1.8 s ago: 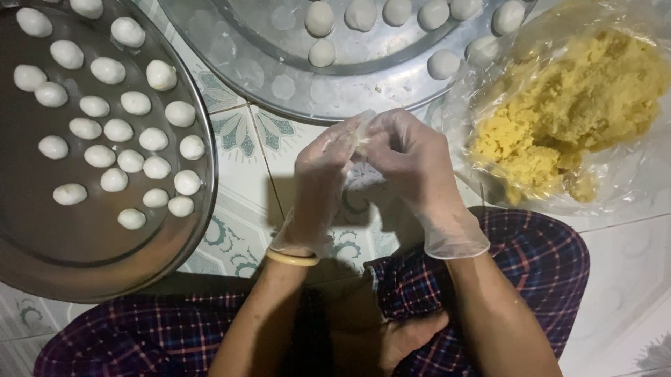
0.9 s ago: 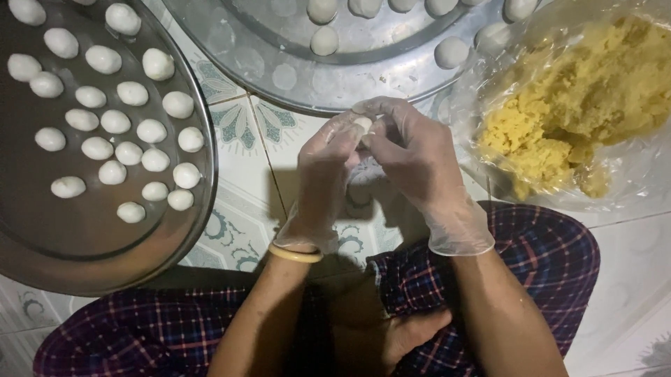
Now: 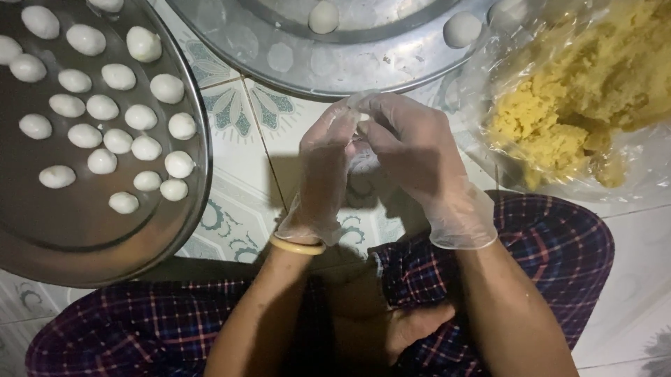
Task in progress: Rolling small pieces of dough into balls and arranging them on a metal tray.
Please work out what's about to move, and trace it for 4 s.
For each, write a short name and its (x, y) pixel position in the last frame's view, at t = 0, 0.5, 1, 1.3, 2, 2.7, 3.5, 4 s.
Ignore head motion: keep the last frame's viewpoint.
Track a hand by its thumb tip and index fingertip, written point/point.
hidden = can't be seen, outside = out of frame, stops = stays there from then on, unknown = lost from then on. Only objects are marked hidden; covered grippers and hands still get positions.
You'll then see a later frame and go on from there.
left hand: (359, 113)/(370, 98) (368, 100)/(376, 91) (365, 98)/(371, 89) (353, 111)/(369, 90) (361, 116)/(374, 94) (356, 114)/(368, 93) stops
right hand: (367, 118)/(360, 127) (368, 118)/(360, 132) (362, 107)/(360, 132) (361, 114)/(353, 125) (363, 111)/(357, 130) (363, 111)/(351, 109) stops

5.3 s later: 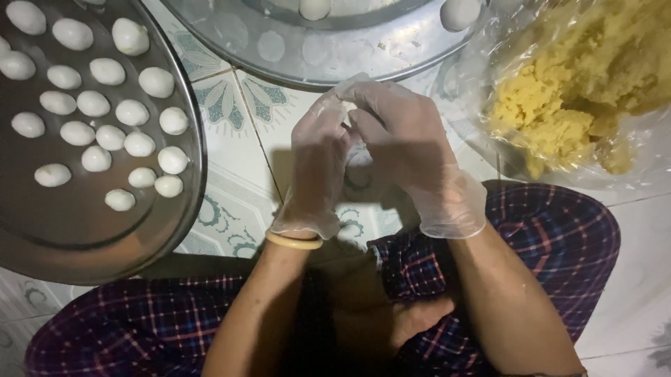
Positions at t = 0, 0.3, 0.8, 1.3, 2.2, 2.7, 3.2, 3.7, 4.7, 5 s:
left hand: (358, 114)/(355, 104) (364, 107)/(351, 96) (347, 92)/(352, 68) (339, 119)/(348, 75) (357, 118)/(346, 91) (358, 117)/(353, 91) (355, 117)/(348, 83) (367, 113)/(348, 83) (354, 118)/(357, 81) (360, 119)/(359, 90)
right hand: (353, 103)/(342, 105) (360, 104)/(348, 95) (368, 99)/(360, 92) (360, 104)/(353, 104) (356, 109)/(349, 111) (360, 111)/(349, 96) (359, 109)/(347, 102) (352, 110)/(341, 108) (350, 122)/(337, 90) (351, 118)/(337, 94)

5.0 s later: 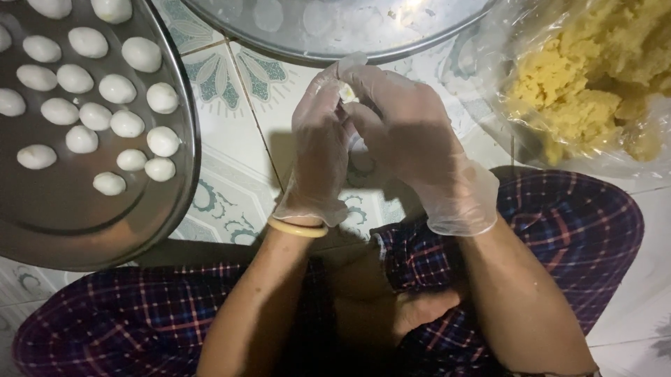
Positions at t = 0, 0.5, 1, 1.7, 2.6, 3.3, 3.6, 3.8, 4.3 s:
left hand: (362, 107)/(362, 76) (354, 100)/(357, 61) (355, 96)/(363, 63) (356, 104)/(360, 61) (358, 97)/(365, 63) (358, 94)/(366, 54) (360, 94)/(363, 55) (356, 96)/(365, 54) (344, 93)/(359, 60)

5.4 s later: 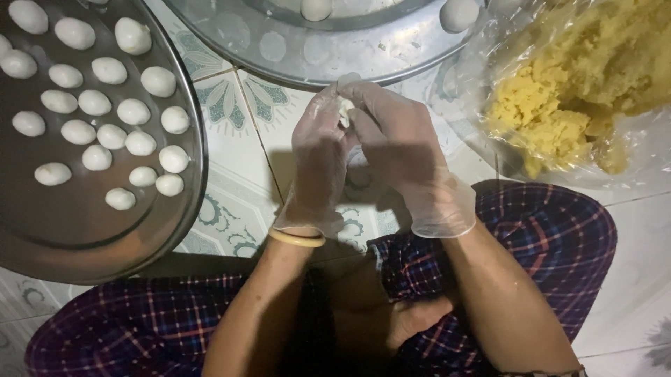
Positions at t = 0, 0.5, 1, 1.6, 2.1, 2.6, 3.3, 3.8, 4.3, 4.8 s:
small white dough ball: (345, 109) (344, 108) (335, 102) (341, 101) (331, 96) stops
left hand: (358, 123)/(349, 87) (336, 105)/(347, 83) (350, 104)/(336, 75) (331, 102)/(336, 79) (349, 107)/(331, 70) (339, 112)/(341, 77) (326, 105)/(334, 74) stops
right hand: (348, 110)/(332, 100) (349, 109)/(339, 89) (365, 106)/(352, 85) (342, 111)/(335, 93) (352, 99)/(353, 78) (341, 108)/(335, 98) (349, 107)/(345, 102) (345, 106)/(338, 106) (346, 107)/(343, 99) (346, 106)/(342, 100)

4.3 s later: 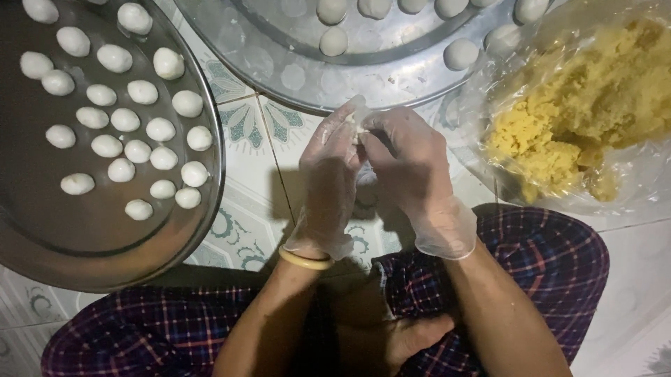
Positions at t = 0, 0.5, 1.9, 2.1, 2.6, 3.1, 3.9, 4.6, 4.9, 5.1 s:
right hand: (365, 135)/(362, 126) (365, 133)/(361, 127) (369, 131)/(365, 128) (372, 129)/(366, 134) (369, 133)/(364, 131) (369, 137)/(365, 129) (368, 135)/(366, 132) (369, 133)/(365, 119) (382, 125)/(374, 111) (373, 131)/(366, 120)

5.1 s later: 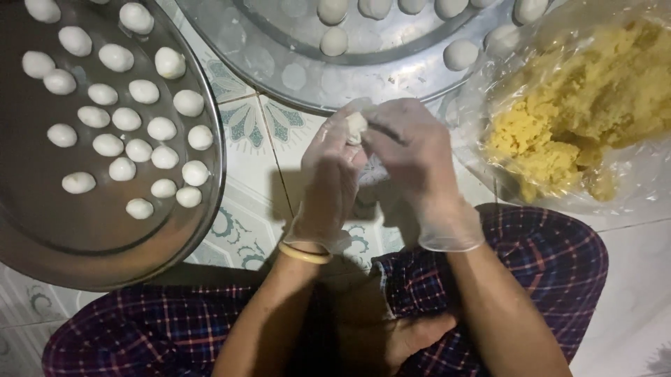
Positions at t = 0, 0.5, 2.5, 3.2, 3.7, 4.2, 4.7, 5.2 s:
small white dough ball: (355, 128) hidden (380, 164) (399, 180) (250, 141) (162, 118) (103, 103) hidden
left hand: (349, 118)/(357, 95) (317, 99)/(368, 90) (325, 79)/(281, 5) (388, 122)/(354, 22) (313, 165)/(245, 71) (230, 103)/(238, 72) (125, 112)/(120, 94) (92, 173)/(63, 150)
right hand: (370, 128)/(363, 116) (408, 95)/(393, 77) (358, 153)/(371, 82) (421, 115)/(380, 41) (352, 165)/(330, 78) (305, 132)/(292, 40) (328, 80)/(356, 29) (428, 200)/(405, 96)

